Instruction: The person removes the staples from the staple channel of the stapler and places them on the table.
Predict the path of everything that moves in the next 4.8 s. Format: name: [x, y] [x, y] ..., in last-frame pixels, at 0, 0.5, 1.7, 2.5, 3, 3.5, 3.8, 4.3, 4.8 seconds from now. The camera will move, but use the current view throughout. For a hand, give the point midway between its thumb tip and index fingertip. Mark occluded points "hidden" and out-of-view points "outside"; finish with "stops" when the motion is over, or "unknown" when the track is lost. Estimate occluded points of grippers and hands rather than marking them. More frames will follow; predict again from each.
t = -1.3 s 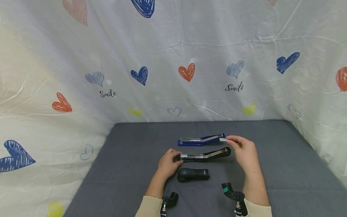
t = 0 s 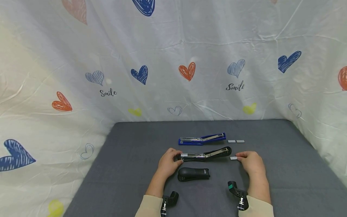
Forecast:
silver staple strip: [184, 155] [184, 155] [184, 155] [184, 155] [184, 155] [184, 154] [185, 152] [196, 145] [217, 141]
right hand: [237, 157] [239, 151] [201, 144] [186, 158] [184, 154] [185, 152] [186, 150] [199, 144] [219, 140]

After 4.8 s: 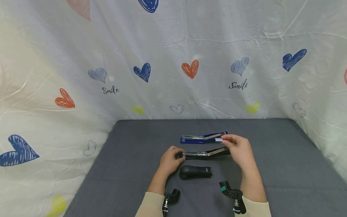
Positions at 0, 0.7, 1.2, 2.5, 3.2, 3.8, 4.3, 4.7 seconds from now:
silver staple strip: [219, 140] [246, 146] [248, 154] hidden [247, 155] stops
black stapler: [196, 172] [196, 172] [196, 172] [196, 172] [195, 172] [188, 171] [194, 169] [200, 171]
left hand: [183, 155] [183, 155] [183, 155] [181, 152] [181, 172] [185, 177] stops
right hand: [221, 139] [249, 146] [252, 153] [231, 136] [198, 164] [184, 173] [191, 165] [207, 159]

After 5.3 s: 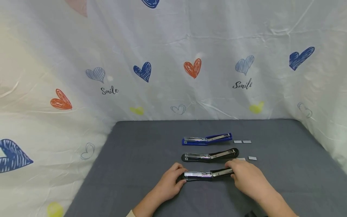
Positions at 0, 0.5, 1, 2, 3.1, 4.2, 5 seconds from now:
silver staple strip: [197, 174] [197, 174] [197, 174] [197, 174] [211, 168] [249, 166] [246, 178]
right hand: [227, 172] [202, 178] [199, 178] [197, 175] [211, 165] [250, 164] [248, 176]

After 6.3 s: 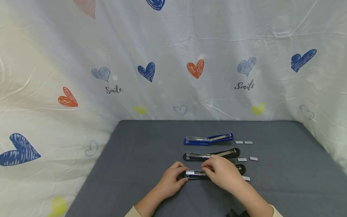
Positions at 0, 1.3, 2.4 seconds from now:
silver staple strip: [190, 172] [189, 172] [218, 167]
right hand: [201, 170] [189, 172] [220, 167]

